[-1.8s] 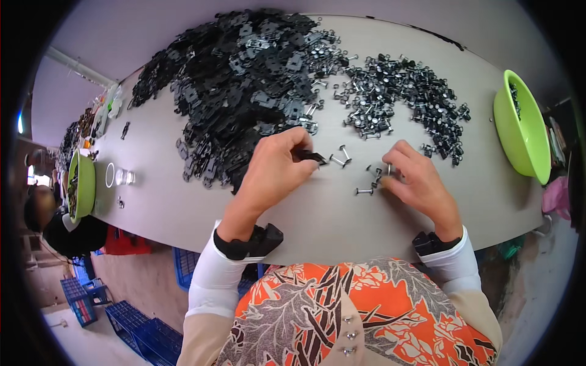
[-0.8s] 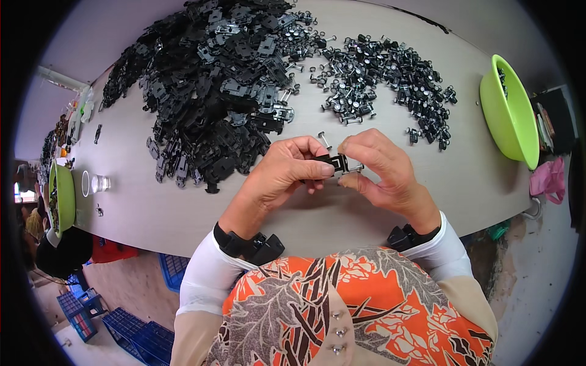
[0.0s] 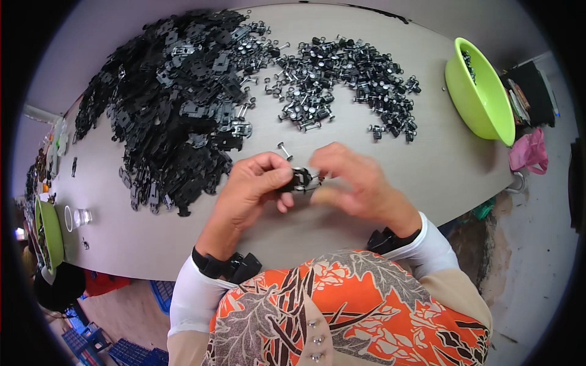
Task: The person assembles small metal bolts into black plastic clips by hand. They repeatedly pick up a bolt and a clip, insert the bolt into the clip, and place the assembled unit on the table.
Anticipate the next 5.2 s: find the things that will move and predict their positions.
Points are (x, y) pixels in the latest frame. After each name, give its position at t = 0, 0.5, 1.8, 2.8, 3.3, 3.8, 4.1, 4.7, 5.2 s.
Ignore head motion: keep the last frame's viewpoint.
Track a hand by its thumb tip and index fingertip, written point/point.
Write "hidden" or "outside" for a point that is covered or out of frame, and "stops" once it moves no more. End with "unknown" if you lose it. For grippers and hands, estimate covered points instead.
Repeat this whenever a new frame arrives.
black plastic chassis clip: (295, 180) (288, 173) (291, 170) (268, 198) (179, 307) hidden hidden hidden hidden
black plastic chassis clip: hidden hidden hidden hidden hidden hidden (234, 157) (281, 161) (290, 167)
metal axle with wheels: hidden hidden hidden hidden (327, 171) (320, 161) (323, 153) (322, 151) (312, 156)
small black wheeled gearbox: (376, 132) (358, 146) (295, 170) hidden hidden hidden hidden hidden hidden
left hand: (285, 169)/(285, 172) (282, 164)/(284, 159) (281, 164)/(280, 173) (286, 205)/(271, 202) (179, 308)/(169, 310) (209, 186)/(206, 177) (226, 159)/(230, 147) (284, 160)/(280, 156) (290, 165)/(287, 161)
right hand: (322, 183)/(318, 166) (359, 145)/(362, 142) (310, 177)/(302, 171) (291, 209)/(278, 201) (336, 173)/(323, 162) (331, 163)/(320, 155) (339, 157)/(326, 143) (329, 160)/(319, 140) (319, 170)/(312, 146)

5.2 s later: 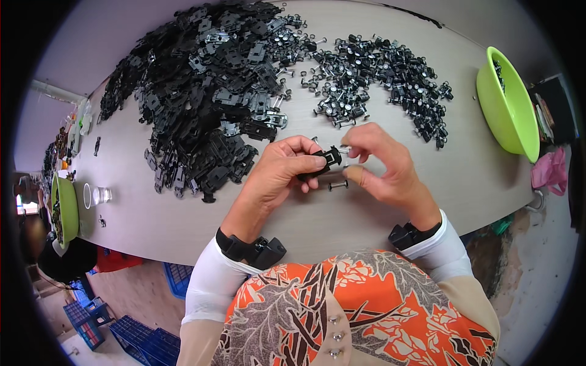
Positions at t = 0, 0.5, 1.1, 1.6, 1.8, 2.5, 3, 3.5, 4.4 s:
black plastic chassis clip: (322, 162) (323, 175) (327, 171) (320, 166) (329, 167) (327, 170) (304, 182) (198, 285) hidden
metal axle with wheels: (346, 153) (338, 176) (335, 172) (331, 165) (342, 168) hidden hidden hidden hidden
metal axle with wheels: (338, 185) (338, 185) (338, 185) (338, 185) hidden hidden hidden (335, 186) (348, 173)
small black wheeled gearbox: hidden hidden hidden (365, 119) (354, 153) (333, 168) hidden hidden hidden
left hand: (323, 160)/(320, 156) (322, 160)/(327, 163) (321, 154)/(323, 161) (312, 143)/(326, 154) (307, 137)/(337, 156) (322, 153)/(325, 167) (315, 188)/(296, 181) (203, 288)/(191, 286) (282, 188)/(285, 166)
right hand: (351, 168)/(347, 143) (344, 183)/(340, 171) (345, 173)/(345, 159) (373, 125)/(366, 115) (361, 157)/(361, 152) (346, 176)/(342, 175) (329, 194)/(310, 175) (341, 189)/(342, 183) (355, 179)/(348, 167)

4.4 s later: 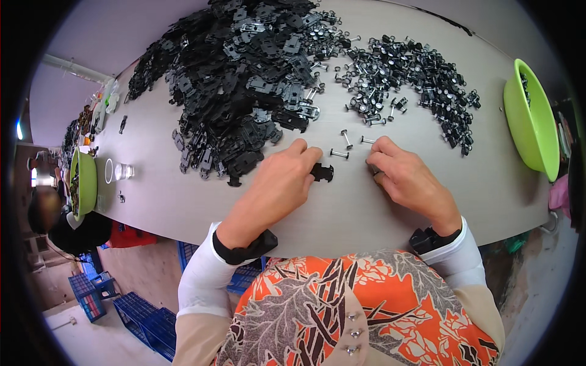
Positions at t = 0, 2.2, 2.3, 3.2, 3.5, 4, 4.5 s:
black plastic chassis clip: (320, 172) (343, 164) (343, 164) (340, 163) (340, 158) (347, 164) (348, 172)
metal axle with wheels: (375, 170) (354, 164) (353, 164) (351, 162) (350, 158) hidden hidden
small black wheeled gearbox: (399, 104) (399, 104) (399, 104) (399, 104) (402, 104) (356, 164) (351, 170)
left hand: (308, 178)/(314, 156) (343, 146)/(343, 156) (342, 147)/(343, 156) (340, 150)/(339, 158) (335, 143)/(342, 150) (337, 144)/(355, 158) (344, 157)/(346, 169)
right hand: (380, 176)/(375, 163) (359, 175)/(354, 153) (359, 175)/(354, 152) (386, 145)/(377, 125) (415, 106)/(407, 102) (369, 175)/(361, 168) (358, 182)/(353, 173)

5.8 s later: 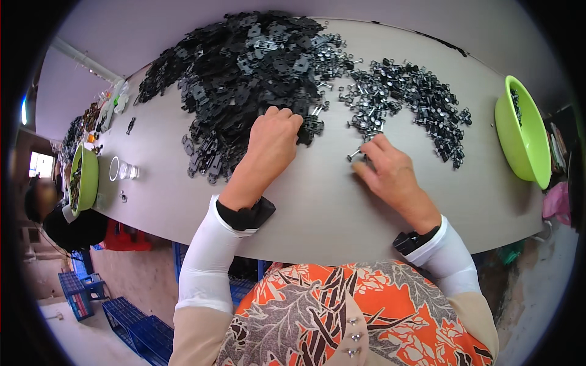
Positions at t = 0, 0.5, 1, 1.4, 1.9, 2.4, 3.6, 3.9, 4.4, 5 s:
black plastic chassis clip: hidden (357, 139) (346, 154) (349, 167) (345, 161) (358, 179) (351, 182) (354, 185) (359, 183) (352, 193)
metal axle with wheels: hidden hidden (377, 172) (383, 173) (367, 195) (366, 182) (359, 182) hidden hidden hidden
small black wheeled gearbox: hidden hidden hidden hidden hidden hidden (426, 154) (364, 186) (363, 182) hidden
left hand: (293, 137)/(295, 128) (344, 143)/(341, 140) (349, 154)/(351, 145) (348, 169)/(348, 160) (347, 162)/(345, 138) (357, 178)/(356, 172) (352, 173)/(355, 171) (350, 161)/(368, 175) (355, 171)/(353, 182) (351, 180)/(348, 189)
right hand: (365, 163)/(368, 157) (381, 162)/(377, 158) (380, 179)/(378, 168) (378, 182)/(376, 163) (370, 208)/(363, 181) (370, 186)/(362, 166) (430, 164)/(428, 154) (377, 194)/(373, 188) (372, 189)/(369, 186) (359, 199)/(356, 192)

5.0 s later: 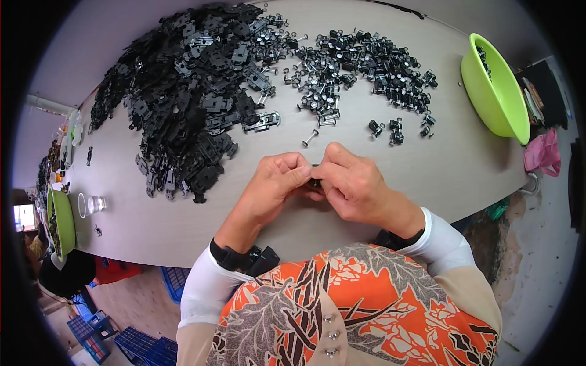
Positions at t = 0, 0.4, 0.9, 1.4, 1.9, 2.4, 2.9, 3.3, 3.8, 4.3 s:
black plastic chassis clip: (314, 181) (251, 225) hidden hidden hidden hidden hidden hidden hidden hidden
black plastic chassis clip: (261, 122) (261, 122) (261, 122) (281, 125) (282, 142) (300, 160) (302, 178) (313, 169) (306, 161) (308, 164)
metal axle with wheels: hidden hidden hidden hidden (336, 131) (312, 152) (316, 176) (323, 167) hidden hidden
small black wheeled gearbox: (376, 129) (376, 129) (376, 129) (376, 129) (376, 129) (376, 129) (376, 129) (371, 122) (317, 158) (314, 162)
left hand: (310, 167)/(309, 177) (253, 227)/(232, 226) (194, 268)/(189, 268) (270, 127)/(275, 118) (291, 150)/(287, 132) (301, 148)/(297, 152) (305, 160)/(303, 164) (309, 151)/(311, 161) (297, 146)/(313, 157) (302, 153)/(304, 167)
right hand: (323, 186)/(318, 180) (326, 172)/(314, 165) (325, 122)/(333, 122) (334, 131)/(340, 131) (337, 139)/(334, 127) (318, 165)/(308, 145) (317, 184)/(308, 168) (371, 125)/(369, 116) (326, 160)/(325, 156) (325, 167)/(324, 167)

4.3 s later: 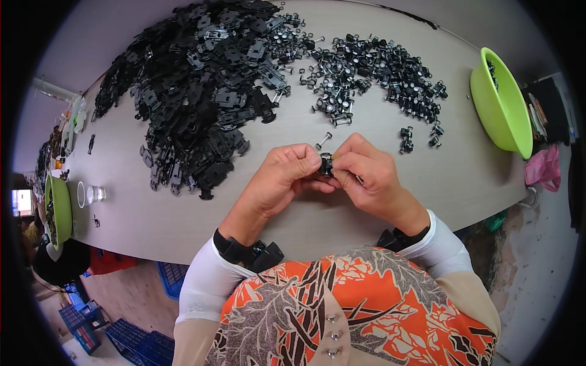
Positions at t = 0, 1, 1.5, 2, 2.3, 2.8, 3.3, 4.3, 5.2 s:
black plastic chassis clip: hidden hidden hidden (314, 148) (323, 156) (329, 165) (327, 174) (327, 165) (319, 176)
metal axle with wheels: (323, 141) (320, 145) (331, 148) (337, 148) (338, 150) (340, 164) (338, 176) hidden hidden
small black wheeled gearbox: (406, 134) (406, 134) (406, 134) (406, 134) (406, 134) (406, 134) (406, 134) (338, 162) hidden
left hand: (317, 155)/(318, 169) (195, 289)/(181, 286) (252, 103)/(263, 92) (309, 155)/(311, 140) (318, 159)/(319, 148) (326, 159)/(328, 160) (325, 159)/(328, 163) (318, 150)/(335, 155) (324, 180)/(310, 182)
right hand: (338, 170)/(338, 170) (323, 149)/(328, 144) (337, 153)/(335, 146) (341, 156)/(335, 138) (344, 161)/(335, 140) (344, 173)/(338, 154) (333, 186)/(334, 166) (346, 165)/(341, 161) (331, 188)/(322, 179)

